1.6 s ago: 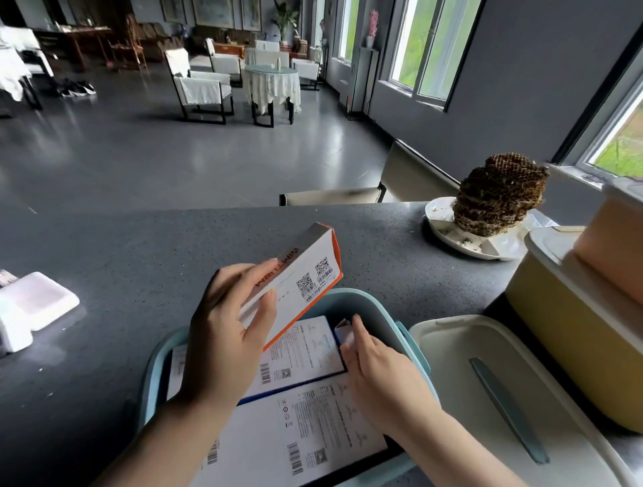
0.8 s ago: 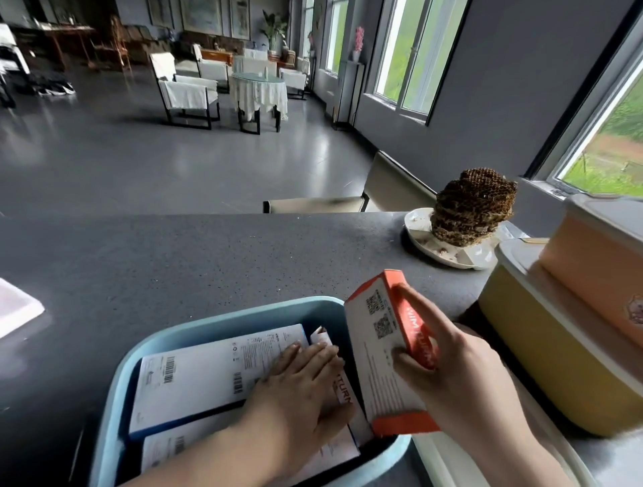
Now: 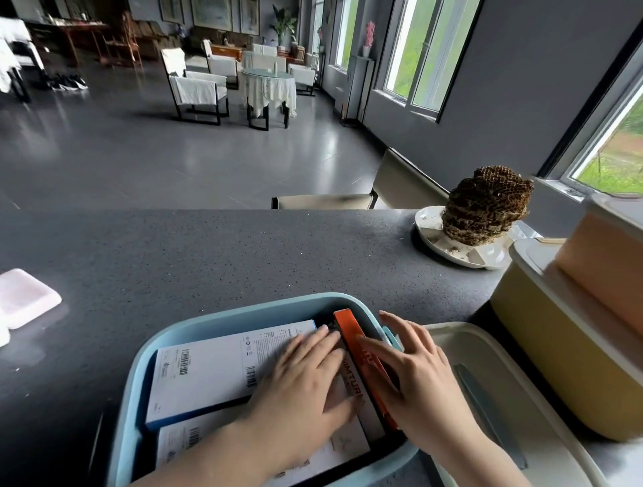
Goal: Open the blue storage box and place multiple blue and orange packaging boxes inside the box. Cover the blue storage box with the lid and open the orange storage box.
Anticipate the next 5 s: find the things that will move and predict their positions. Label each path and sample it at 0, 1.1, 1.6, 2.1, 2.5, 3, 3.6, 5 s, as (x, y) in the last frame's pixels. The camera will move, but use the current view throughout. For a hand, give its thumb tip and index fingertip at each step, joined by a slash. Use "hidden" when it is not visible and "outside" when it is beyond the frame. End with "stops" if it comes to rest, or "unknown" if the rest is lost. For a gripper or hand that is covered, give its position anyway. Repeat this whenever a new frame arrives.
orange and white packaging box: (362, 362) (347, 316) (347, 316) (347, 316) hidden hidden hidden hidden
white lid with blue handle: (502, 412) (502, 412) (508, 428) (520, 414) (415, 316) (280, 325) (261, 329) (295, 329)
left hand: (362, 395)/(352, 333) (266, 351)/(261, 309) (452, 444)/(461, 419) (460, 446)/(450, 408) (383, 359)/(373, 309) (166, 348)/(156, 304) (317, 340)/(312, 314) (192, 325)/(168, 295)
right hand: (365, 364)/(355, 336) (351, 315)/(372, 287) (473, 402)/(490, 394) (496, 385)/(500, 386) (405, 308)/(405, 303) (261, 313)/(265, 311) (356, 317)/(372, 287) (256, 330)/(258, 313)

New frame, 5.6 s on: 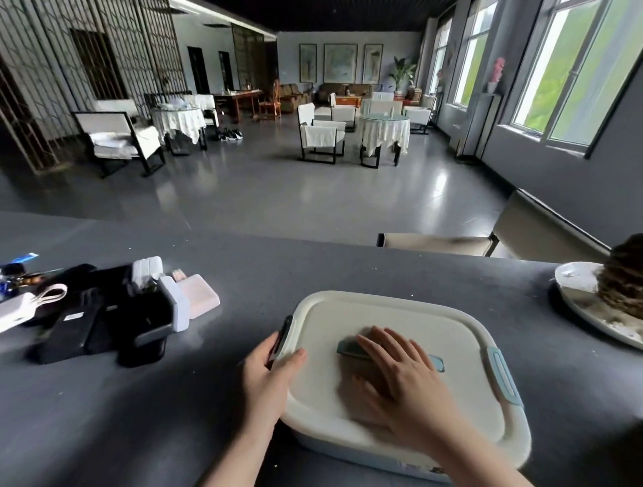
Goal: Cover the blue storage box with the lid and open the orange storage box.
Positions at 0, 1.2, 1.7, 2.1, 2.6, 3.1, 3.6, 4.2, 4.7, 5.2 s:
blue storage box: (372, 460) (387, 448) (414, 345) (409, 304) (403, 316) stops
white lid with blue handle: (397, 372) (398, 363) (421, 285) (413, 255) (411, 263) stops
white lid with orange handle: outside outside outside outside outside outside outside outside (318, 371) (265, 371)
left hand: (309, 356)/(293, 335) (330, 398)/(308, 362) (367, 294)/(367, 287) (372, 267)/(368, 256) (486, 322)/(483, 294) outside outside (554, 319)/(467, 275) (223, 380)/(199, 355) (191, 394)/(164, 352)
right hand: (358, 382)/(357, 344) (456, 405)/(459, 378) (467, 317)/(462, 305) (456, 276)/(451, 270) (541, 336)/(549, 312) outside unknown

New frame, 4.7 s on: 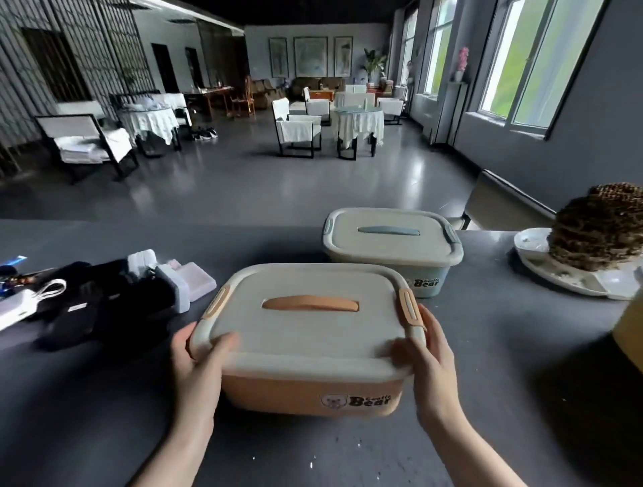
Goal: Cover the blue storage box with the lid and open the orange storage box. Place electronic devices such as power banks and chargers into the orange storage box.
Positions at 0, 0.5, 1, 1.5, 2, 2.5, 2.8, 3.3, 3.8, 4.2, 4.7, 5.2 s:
orange storage box: (311, 392) (223, 382) (164, 375) stops
white lid with orange handle: (311, 314) (272, 325) (271, 327) (275, 325) (280, 324) (277, 326) (276, 327) (284, 328) (347, 282) (532, 397) (543, 435) (515, 380)
left hand: (232, 334)/(208, 316) (206, 345)/(177, 317) (318, 320)/(316, 285) (318, 321)/(315, 288) (210, 309)/(203, 300) (198, 302)/(196, 321) (196, 296)/(195, 321) (180, 304)/(188, 321) (257, 269)/(255, 246) (477, 384)/(468, 342) (470, 392)/(465, 355) (303, 291)/(291, 272)
right hand: (402, 347)/(404, 300) (349, 347)/(367, 327) (356, 315)/(367, 310) (387, 322)/(382, 334) (262, 326)/(263, 314) (261, 322)/(268, 317) (270, 321)/(272, 316) (277, 319)/(276, 313) (358, 271)/(353, 268) (546, 393)/(542, 383) (537, 424)/(538, 424) (380, 326)/(405, 298)

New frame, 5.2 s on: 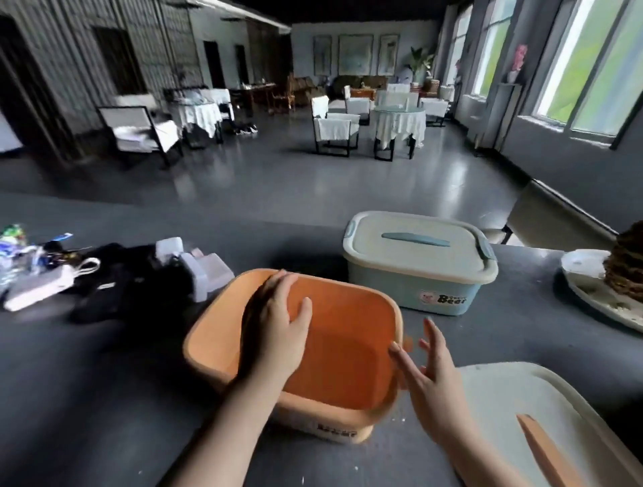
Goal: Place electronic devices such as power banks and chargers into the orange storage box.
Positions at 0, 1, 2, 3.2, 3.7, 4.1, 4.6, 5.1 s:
orange storage box: (306, 351) (261, 354) (301, 373) stops
flat pink power bank: (216, 271) (216, 271) (208, 264) (214, 265) (193, 231) (209, 319) (223, 335) (194, 323)
black power bank with loop cable: (168, 292) (168, 292) (158, 285) (148, 287) (126, 253) (132, 272) (145, 279) (164, 280)
left hand: (309, 296)/(300, 274) (155, 293)/(164, 280) (153, 293)/(155, 259) (158, 285)/(145, 264) (140, 254)/(122, 224) (138, 267)/(134, 233) (149, 280)/(147, 238) (173, 282)/(166, 236)
right hand: (389, 343)/(421, 314) (267, 303)/(298, 288) (202, 271)/(205, 256) (205, 273)/(225, 254) (195, 237)/(206, 218) (210, 345)/(209, 292) (228, 358)/(222, 308) (188, 267)/(196, 271)

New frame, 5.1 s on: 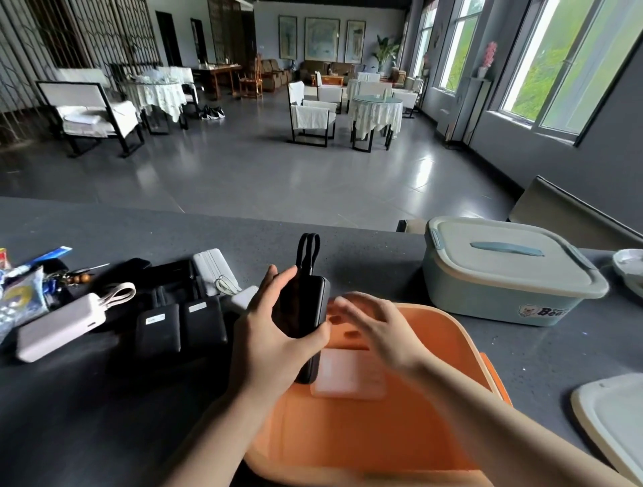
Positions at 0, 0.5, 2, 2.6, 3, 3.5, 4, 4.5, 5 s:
black power bank with loop cable: (302, 321) (335, 328) (342, 359) (339, 364) (339, 364) (339, 364) (339, 364) (339, 364) hidden
black power bank with white label: (204, 324) (204, 324) (204, 324) (186, 309) (186, 325) (186, 286) (346, 356) stops
black power bank with label and loop: (158, 333) (158, 333) (158, 333) (158, 333) (138, 338) (151, 320) (229, 300) (280, 313) (326, 315)
left hand: (332, 327)/(301, 266) (366, 345)/(327, 267) (272, 324)/(280, 302) (185, 328)/(167, 304) (155, 343)/(151, 317) (165, 317)/(138, 301) (244, 302)/(221, 264) (303, 318)/(267, 274) (350, 314)/(313, 272)
right hand: (331, 304)/(324, 304) (357, 298)/(312, 311) (322, 377)/(329, 328) (177, 302)/(199, 293) (174, 328)/(206, 294) (164, 284)/(196, 258) (344, 384)/(327, 318) (342, 376)/(319, 324) (348, 307)/(317, 290)

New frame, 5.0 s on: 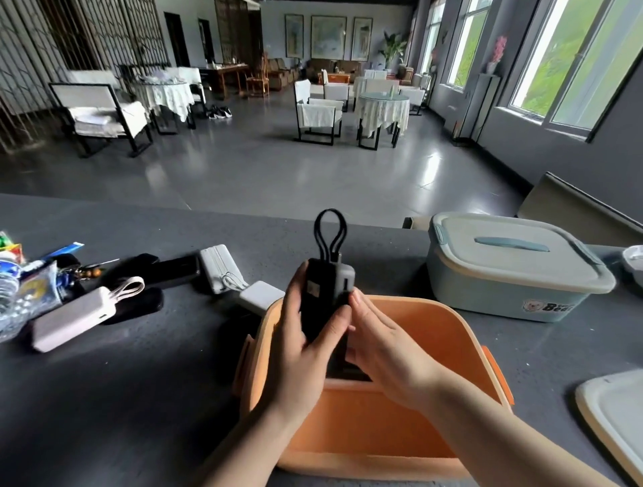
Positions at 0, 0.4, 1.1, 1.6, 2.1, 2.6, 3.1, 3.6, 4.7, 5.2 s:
black power bank with label and loop: (327, 306) (341, 328) (351, 418) (340, 423) (342, 418) (342, 418) (342, 418) (342, 418) (342, 418) hidden
slim black power bank: (173, 270) (173, 270) (173, 270) (173, 270) (173, 270) (168, 271) (174, 282) (174, 280) (379, 377) (345, 417)
thick pink power bank with strap: (73, 318) (73, 318) (73, 318) (73, 318) (73, 318) (89, 304) (95, 312) (86, 305) (302, 296) (309, 304)
left hand: (350, 305)/(315, 264) (327, 308)/(329, 273) (281, 329)/(295, 321) (284, 335)/(284, 304) (209, 326)/(197, 300) (109, 303)/(87, 280) (110, 315)/(95, 280) (95, 294)/(84, 282) (325, 307)/(310, 254) (335, 314)/(317, 261)
right hand: (348, 298)/(318, 282) (349, 311)/(336, 292) (334, 443)/(328, 368) (328, 449)/(319, 382) (300, 322)/(299, 326) (152, 277)/(150, 268) (152, 289)/(149, 261) (146, 279)/(150, 252) (361, 406)/(352, 351) (332, 441)/(309, 378)

